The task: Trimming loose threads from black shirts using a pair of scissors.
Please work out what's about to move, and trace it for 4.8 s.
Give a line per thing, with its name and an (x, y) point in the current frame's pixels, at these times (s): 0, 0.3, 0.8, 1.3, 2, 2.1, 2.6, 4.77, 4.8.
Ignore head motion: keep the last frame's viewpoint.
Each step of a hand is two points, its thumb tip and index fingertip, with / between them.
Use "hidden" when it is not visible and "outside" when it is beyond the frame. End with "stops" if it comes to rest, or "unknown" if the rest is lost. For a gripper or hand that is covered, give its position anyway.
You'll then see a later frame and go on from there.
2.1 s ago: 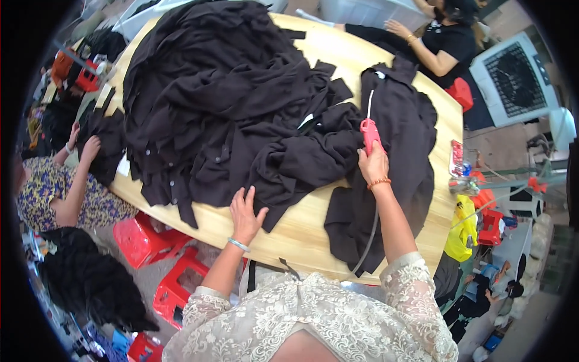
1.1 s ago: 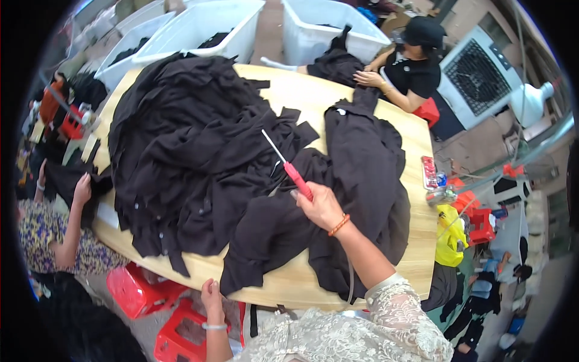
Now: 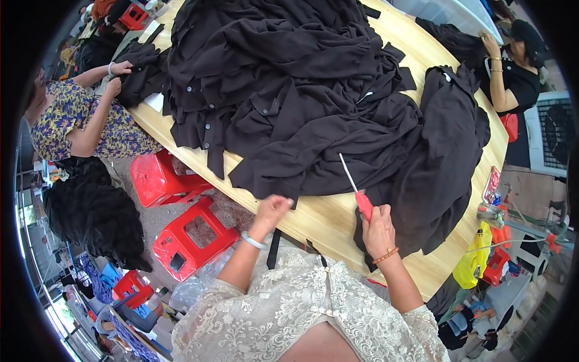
red air blow gun with metal nozzle: (364, 204) (361, 209) (371, 206) (340, 209) (334, 203) (337, 209) (328, 219) (431, 201) (427, 200)
stack of black shirts: (434, 172) (434, 172) (434, 172) (434, 172) (434, 172) (434, 172) (434, 172) (415, 172) (413, 171)
left hand: (289, 202)/(284, 201) (295, 203)/(290, 196) (226, 133)/(221, 127) (277, 150)/(277, 154) (271, 179)/(264, 168) (271, 187)/(261, 175) (276, 183)/(273, 179) (401, 194)/(392, 157) (399, 193)/(390, 156)
right hand: (364, 218)/(373, 215) (363, 225)/(370, 215) (369, 215)/(379, 212) (342, 217)/(348, 205) (336, 213)/(338, 200) (340, 218)/(341, 205) (333, 228)/(334, 215) (422, 203)/(425, 207) (417, 204)/(421, 206)

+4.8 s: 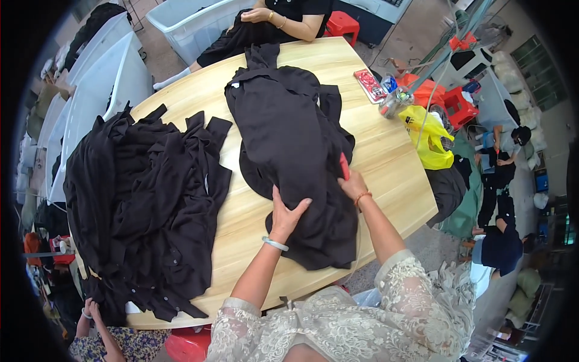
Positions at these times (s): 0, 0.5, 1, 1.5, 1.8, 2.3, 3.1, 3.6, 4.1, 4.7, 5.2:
red air blow gun with metal nozzle: (344, 167) (314, 266) (276, 194) (405, 93) (256, 130) (303, 180) (306, 197) (300, 200) (286, 213) (304, 233) (327, 262)
stack of black shirts: (301, 172) (270, 215) (253, 266) stops
black shirt: (289, 140) (259, 192) (252, 216) (277, 217) (255, 227) (255, 225) (255, 225) (252, 224) (231, 220) (223, 224) (226, 220)
left hand: (307, 201)/(276, 185) (219, 275)/(212, 268) (224, 302)/(216, 298) (248, 341)/(246, 326) (236, 304)/(228, 298) outside (255, 272)/(251, 270) (274, 267)/(271, 260) (226, 273)/(220, 269) (247, 264)/(247, 258) (264, 264)/(267, 267)
right hand: (340, 179)/(346, 175) (318, 277)/(313, 274) (286, 214)/(287, 200) (377, 118)/(368, 105) (256, 154)/(253, 145) (299, 199)/(297, 198) (305, 211)/(303, 209) (300, 215)/(297, 212) (288, 226)/(286, 224) (310, 241)/(307, 230) (333, 271)/(336, 260)

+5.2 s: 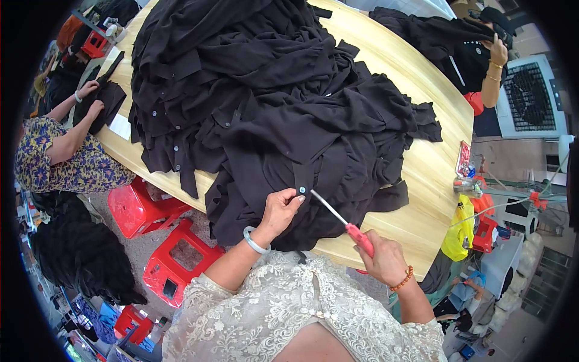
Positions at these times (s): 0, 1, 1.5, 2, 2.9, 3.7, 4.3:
red air blow gun with metal nozzle: (359, 239) (355, 204) (355, 204) (383, 180) (388, 184) (523, 115) (373, 148)
black shirt: (312, 136) (310, 127) (329, 114) (307, 90) (257, 43) stops
black shirt: hidden hidden hidden (319, 164) (319, 164) (352, 156) (323, 149)
left hand: (302, 197)/(301, 202) (283, 148)/(284, 153) (278, 138)/(280, 135) unknown
right hand: (359, 250)/(366, 243) (354, 214)/(363, 209) (355, 212)/(362, 205) (379, 189)/(385, 183) (373, 200)/(377, 202) (499, 115)/(497, 111) (368, 168)/(375, 157)

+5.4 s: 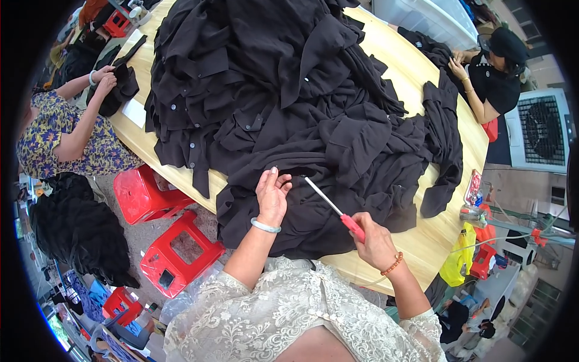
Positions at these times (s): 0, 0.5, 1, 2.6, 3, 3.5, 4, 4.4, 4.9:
red air blow gun with metal nozzle: (352, 227) (334, 220) (357, 195) (343, 218) (419, 75) (381, 89) (388, 177) (452, 146) (498, 133)
black shirt: (339, 154) (336, 153) (336, 147) (330, 144) (271, 41) (261, 26) hidden hidden hidden
black shirt: hidden hidden hidden hidden (334, 178) (334, 178) (336, 192) (359, 180) (384, 168)
left hand: (274, 168)/(277, 170) (277, 173)/(281, 177) (298, 162)/(289, 149) (288, 159)/(291, 155) (109, 45)/(111, 24) (243, 165)/(244, 143) (274, 186)/(273, 186) (304, 216)/(298, 192) (262, 183)/(273, 168)
right hand: (354, 232)/(358, 220) (336, 231)/(341, 220) (353, 203)/(355, 184) (344, 226)/(345, 212) (416, 80)/(412, 51) (369, 105)/(385, 120) (387, 204)/(393, 186) (436, 166)/(441, 158) (472, 151)/(478, 139)

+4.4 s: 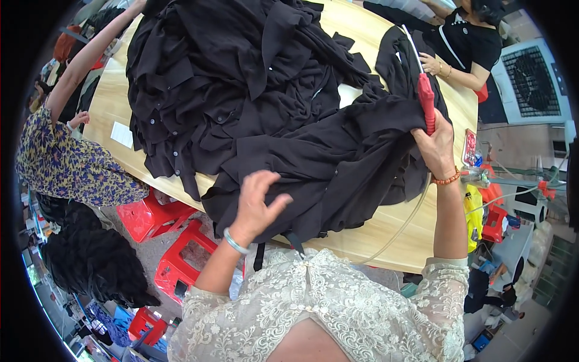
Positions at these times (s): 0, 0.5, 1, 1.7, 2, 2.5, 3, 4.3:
red air blow gun with metal nozzle: (425, 100) (473, 75) (421, 184) (363, 226) (361, 222) (365, 227) (358, 233) (355, 217)
black shirt: (335, 154) (345, 133) (326, 164) (327, 161) (324, 157) (326, 159) (327, 164) (327, 156)
left hand: (288, 201)/(277, 177) (234, 172)/(238, 155) (278, 221)/(270, 205) (298, 176)/(301, 176) (300, 182)/(303, 184) (299, 199)/(293, 191) (290, 211)/(287, 205) (289, 167)/(293, 170)
right hand: (413, 124)/(418, 115) (449, 100)/(452, 87) (411, 193)/(419, 199) (365, 234)/(370, 222) (362, 234)/(367, 221) (364, 234)/(367, 224) (361, 240)/(362, 230) (356, 227)/(360, 218)

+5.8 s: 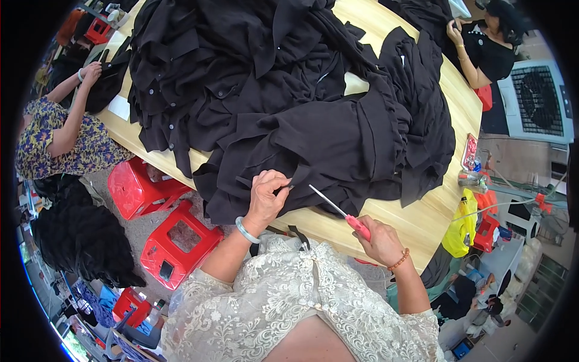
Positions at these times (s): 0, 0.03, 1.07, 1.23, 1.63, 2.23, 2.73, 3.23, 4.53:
red air blow gun with metal nozzle: (358, 227) (357, 227) (404, 73) (408, 47) outside (358, 148) (417, 166) (385, 184) (369, 118)
black shirt: (324, 149) (324, 150) (308, 102) (297, 23) outside (228, 7) hidden hidden hidden
black shirt: hidden hidden hidden (297, 149) (297, 149) (300, 154) (328, 155) (347, 150) (318, 146)
left hand: (285, 189)/(287, 183) (285, 189)/(287, 183) (164, 146)/(160, 140) (119, 57)/(118, 47) (113, 49)/(113, 41) (247, 153)/(245, 145) (244, 204)/(245, 198) (280, 158)/(272, 145) (258, 149)/(257, 143)
right hand: (357, 235)/(360, 226) (356, 235)/(359, 226) (380, 133)/(377, 132) (397, 37)/(402, 41) outside (356, 166)/(364, 155) (406, 184)/(409, 172) (382, 202)/(385, 191) (357, 137)/(370, 134)

